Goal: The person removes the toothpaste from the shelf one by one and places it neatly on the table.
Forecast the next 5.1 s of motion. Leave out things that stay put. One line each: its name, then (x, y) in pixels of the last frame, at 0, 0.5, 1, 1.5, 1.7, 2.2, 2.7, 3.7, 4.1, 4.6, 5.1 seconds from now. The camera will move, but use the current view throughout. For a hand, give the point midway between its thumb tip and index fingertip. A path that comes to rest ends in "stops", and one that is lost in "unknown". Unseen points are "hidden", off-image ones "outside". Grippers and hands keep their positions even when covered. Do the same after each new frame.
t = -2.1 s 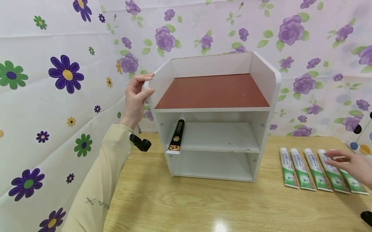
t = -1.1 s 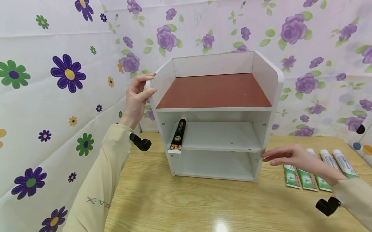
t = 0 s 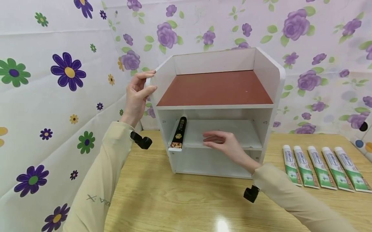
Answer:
black toothpaste tube: (179, 133) (179, 133) (179, 133) (178, 133) (178, 133) (182, 135) (189, 137) (208, 160) (226, 169) (256, 173) (277, 172)
right hand: (202, 139) (181, 138) (175, 138) (173, 137) (172, 137) (178, 139) (187, 141) (215, 159) (234, 168) (262, 169) (284, 168)

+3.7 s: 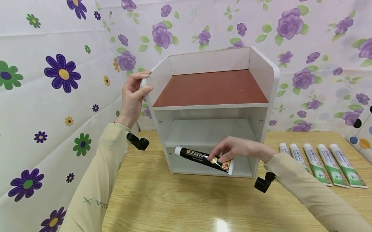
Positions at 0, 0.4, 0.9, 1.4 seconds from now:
black toothpaste tube: (205, 160) (222, 168) (252, 171) (273, 170)
right hand: (211, 159) (231, 167) (258, 167) (280, 166)

